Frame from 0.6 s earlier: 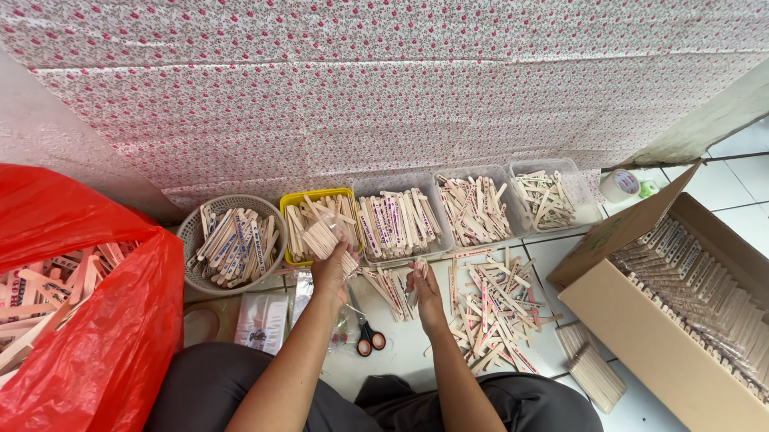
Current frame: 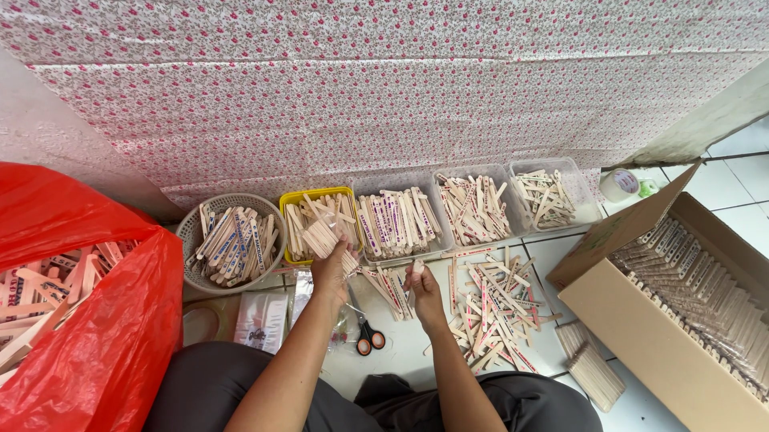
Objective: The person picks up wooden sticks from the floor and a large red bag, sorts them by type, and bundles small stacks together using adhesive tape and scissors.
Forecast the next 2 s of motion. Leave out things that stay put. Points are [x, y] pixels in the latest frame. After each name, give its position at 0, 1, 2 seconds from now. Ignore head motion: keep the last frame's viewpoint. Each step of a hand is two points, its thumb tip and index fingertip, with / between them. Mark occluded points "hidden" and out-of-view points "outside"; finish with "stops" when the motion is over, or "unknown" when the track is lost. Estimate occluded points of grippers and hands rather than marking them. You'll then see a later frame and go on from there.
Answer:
right hand: [416, 271]/[405, 270] [402, 280]/[400, 276] [411, 275]/[406, 276]

